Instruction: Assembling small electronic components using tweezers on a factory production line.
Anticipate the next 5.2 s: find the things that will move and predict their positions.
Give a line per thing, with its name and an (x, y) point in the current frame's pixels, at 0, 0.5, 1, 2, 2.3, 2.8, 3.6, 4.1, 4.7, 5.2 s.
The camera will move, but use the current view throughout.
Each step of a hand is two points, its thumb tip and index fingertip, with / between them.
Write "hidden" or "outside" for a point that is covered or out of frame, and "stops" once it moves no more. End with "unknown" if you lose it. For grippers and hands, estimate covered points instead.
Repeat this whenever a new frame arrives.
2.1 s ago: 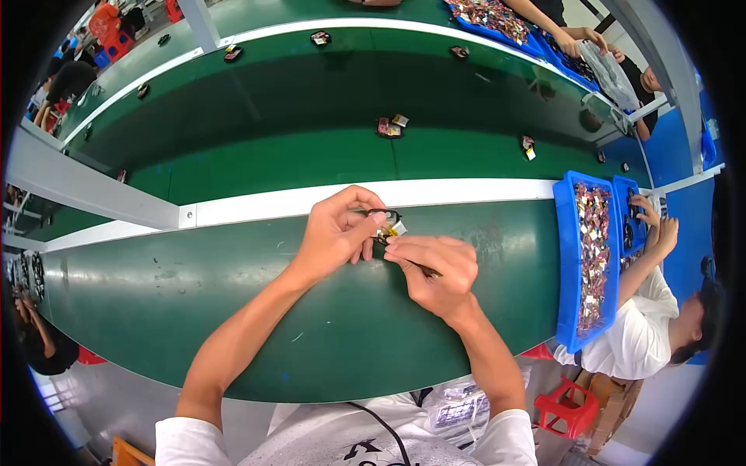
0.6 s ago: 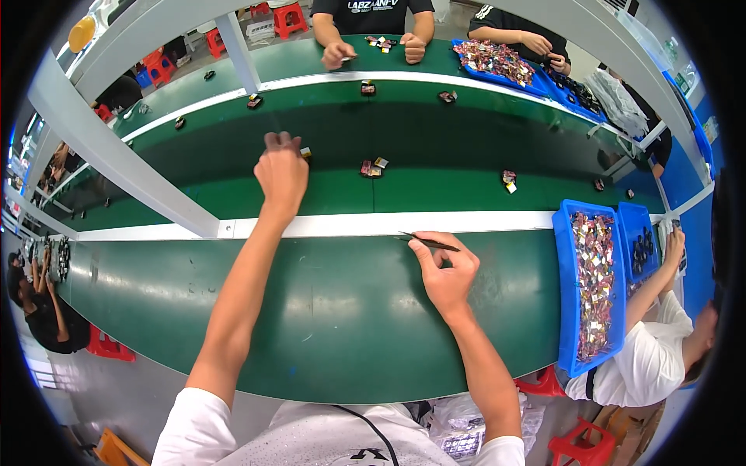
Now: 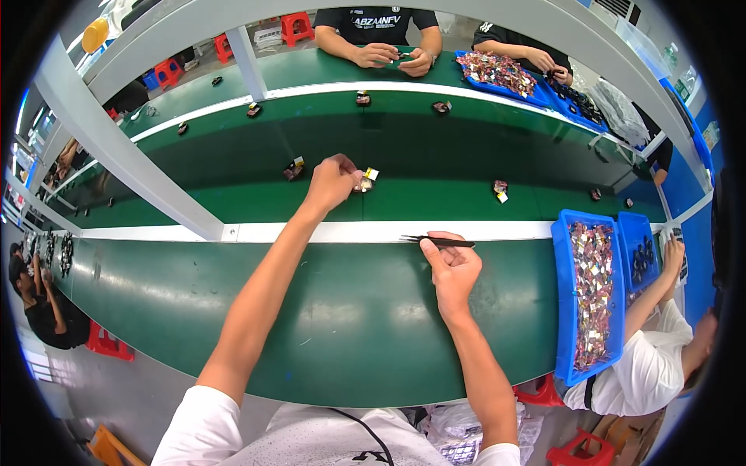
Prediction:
black tweezers: (441, 241) (433, 251) (428, 253) (434, 253) (435, 254) (437, 260) (443, 264) (451, 272) (459, 267) (465, 277)
small black electronic module with battery: (364, 181) (386, 244) (391, 247) (398, 249) (398, 249) (401, 254) (411, 260) (420, 253) (435, 255) (441, 257)
left hand: (359, 174)/(355, 177) (385, 240)/(386, 237) (390, 243)/(391, 238) (396, 247)/(398, 237) (394, 243)/(399, 239) (398, 243)/(403, 244) (407, 248)/(413, 251) (414, 239)/(418, 241) (428, 244)/(430, 243) (434, 243)/(437, 248)
right hand: (424, 242)/(428, 236) (416, 251)/(421, 246) (412, 255)/(416, 251) (420, 253)/(422, 250) (420, 255)/(423, 250) (418, 258)/(422, 263) (425, 265)/(428, 262) (432, 269)/(438, 265) (442, 266)/(448, 262) (448, 272)/(451, 269)

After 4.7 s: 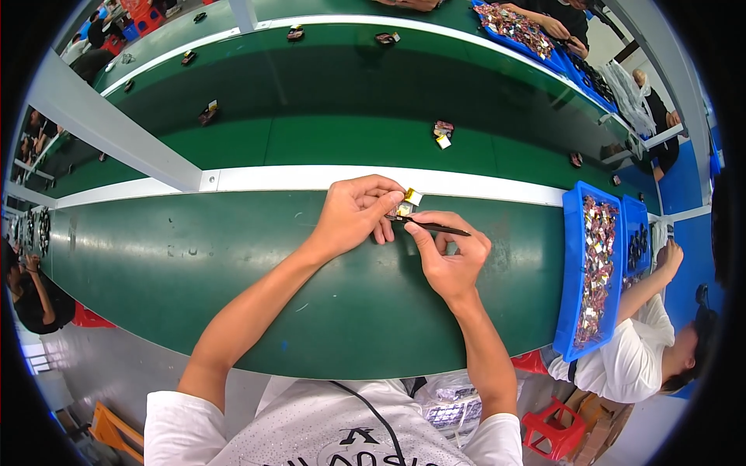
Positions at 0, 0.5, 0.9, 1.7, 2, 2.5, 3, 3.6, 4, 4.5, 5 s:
black tweezers: (434, 226) (440, 238) (446, 236) (442, 241) (433, 243) (440, 239) (438, 236) (445, 229) (442, 227) (460, 215) (467, 212)
small black electronic module with battery: (403, 207) (426, 211) (437, 208) (457, 204) (461, 211) (469, 219) (465, 217) (335, 89) (326, 103) stops
small black electronic module with battery: (443, 133) (443, 133) (443, 133) (443, 133) (443, 133) (443, 133) (443, 133) (443, 133) (405, 128) (439, 165) (453, 206)
left hand: (398, 195)/(402, 194) (405, 194)/(410, 201) (409, 191)/(412, 196) (416, 198)/(420, 192) (412, 195)/(414, 193) (414, 201)/(413, 199) (411, 201)/(408, 194) (323, 84)/(319, 79) (373, 116)/(374, 107) (381, 146)/(380, 143) (417, 193)/(415, 188)
right hand: (413, 222)/(420, 218) (419, 230)/(422, 226) (426, 229)/(431, 224) (430, 227)/(432, 227) (427, 232)/(426, 231) (428, 228)/(431, 230) (427, 227)/(430, 227) (433, 222)/(440, 221) (433, 222)/(440, 221) (440, 217)/(445, 209) (447, 211)/(453, 206)

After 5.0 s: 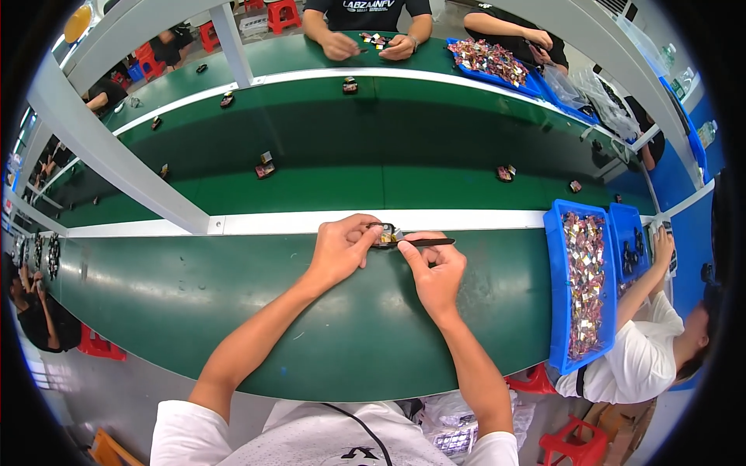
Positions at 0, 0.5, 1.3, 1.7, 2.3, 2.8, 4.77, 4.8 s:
black tweezers: (423, 242) (423, 241) (424, 241) (424, 242) (421, 252) (419, 252) (402, 264) (403, 264)
left hand: (378, 230)/(378, 226) (380, 232)/(380, 226) (381, 233)/(385, 228) (378, 231)/(383, 229) (376, 229)/(384, 229) (377, 227)/(383, 227) (384, 243)/(386, 234) (384, 244)/(385, 234)
right hand: (403, 243)/(409, 238) (404, 244)/(409, 239) (407, 245)/(406, 241) (404, 246)/(406, 241) (400, 250)/(405, 253) (401, 250)/(405, 251) (390, 258)/(393, 255) (389, 258)/(392, 255)

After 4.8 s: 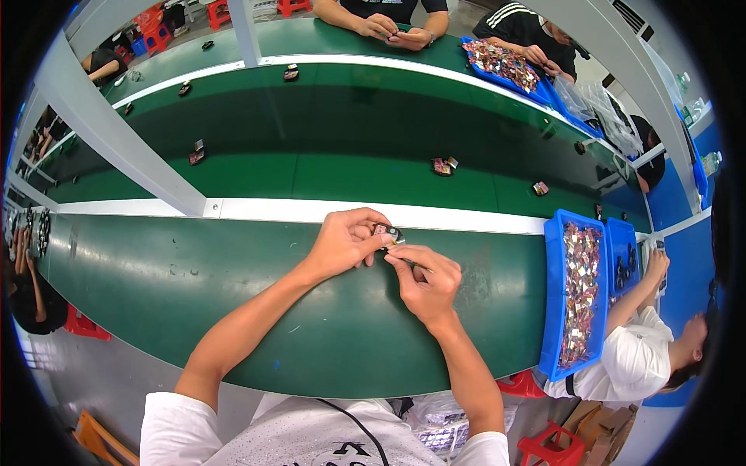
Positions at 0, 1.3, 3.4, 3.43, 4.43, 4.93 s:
black tweezers: (408, 261) (413, 250) (427, 243) (427, 244) (430, 242) (435, 242)
small black electronic module with battery: (388, 236) (340, 162) (275, 147) stops
small black electronic module with battery: (444, 167) (444, 167) (395, 233) (395, 233) (402, 235) (402, 234)
left hand: (389, 239)/(390, 228) (330, 155)/(327, 152) (392, 220)/(389, 224) (392, 221)/(389, 224) (394, 225)/(392, 227) (392, 227)/(395, 223)
right hand: (394, 254)/(398, 251) (400, 248)/(409, 243) (412, 244)/(416, 236) stops

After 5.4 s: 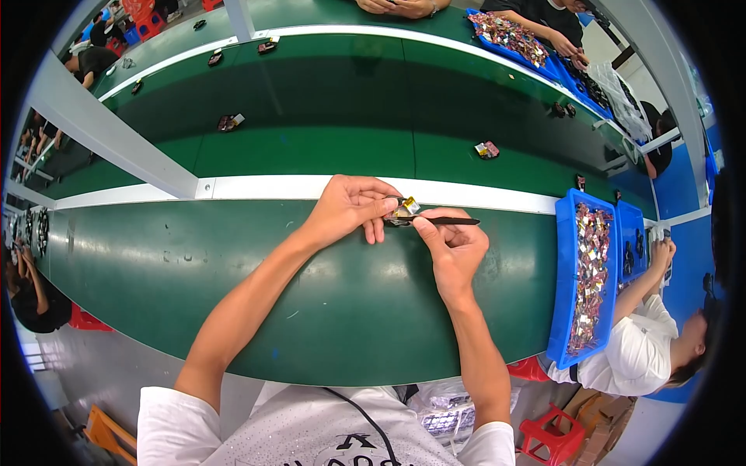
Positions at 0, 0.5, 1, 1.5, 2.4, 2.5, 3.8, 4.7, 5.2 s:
black tweezers: (441, 220) (438, 228) (434, 228) (435, 226) (425, 235) (421, 238) (422, 228) (412, 222) (435, 214)
small black electronic module with battery: (401, 212) (400, 208) (399, 208) (399, 209) (400, 212) (401, 214) (334, 125) (279, 121) (279, 121)
small black electronic module with battery: (486, 149) (486, 149) (486, 149) (486, 149) (486, 149) (486, 149) (486, 149) (430, 145) (398, 198)
left hand: (395, 201)/(399, 199) (392, 200)/(397, 195) (391, 199)/(397, 195) (391, 199)/(397, 196) (393, 199)/(398, 197) (395, 204)/(400, 199) (331, 126)/(330, 120) (390, 131)/(392, 124) (367, 169)/(363, 168)
right hand: (419, 220)/(423, 216) (414, 223)/(420, 220) (413, 223)/(419, 221) (413, 223)/(419, 221) (409, 227)/(412, 226) (408, 229)/(411, 228) (409, 221)/(416, 218) (404, 220)/(411, 216) (417, 216)/(423, 210)

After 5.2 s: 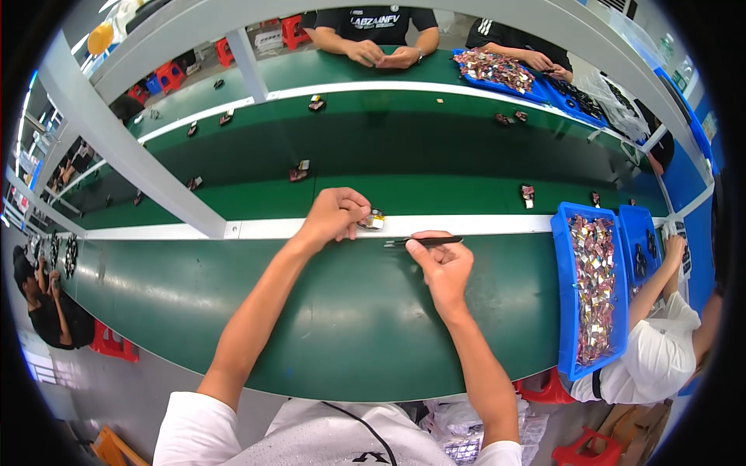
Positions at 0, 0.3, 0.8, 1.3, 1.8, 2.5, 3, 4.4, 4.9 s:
black tweezers: (427, 241) (426, 243) (430, 246) (429, 244) (429, 245) (427, 252) (428, 251) (416, 261) (426, 259)
small black electronic module with battery: (369, 219) (368, 232) (368, 228) (371, 229) (373, 229) (366, 227) (366, 228) (344, 239) (318, 248)
left hand: (368, 209)/(366, 209) (383, 231)/(385, 231) (388, 233)/(386, 232) (390, 237)/(390, 234) (389, 234)/(391, 235) (389, 231)/(390, 233) (387, 231)/(388, 232) (395, 239)/(397, 235) (399, 236)/(397, 233)
right hand: (411, 244)/(416, 238) (411, 244)/(415, 237) (413, 246)/(417, 241) (415, 245)/(416, 241) (414, 247)/(415, 243) (410, 250)/(413, 252) (409, 251)/(414, 253) (410, 257)/(409, 257) (415, 252)/(413, 250)

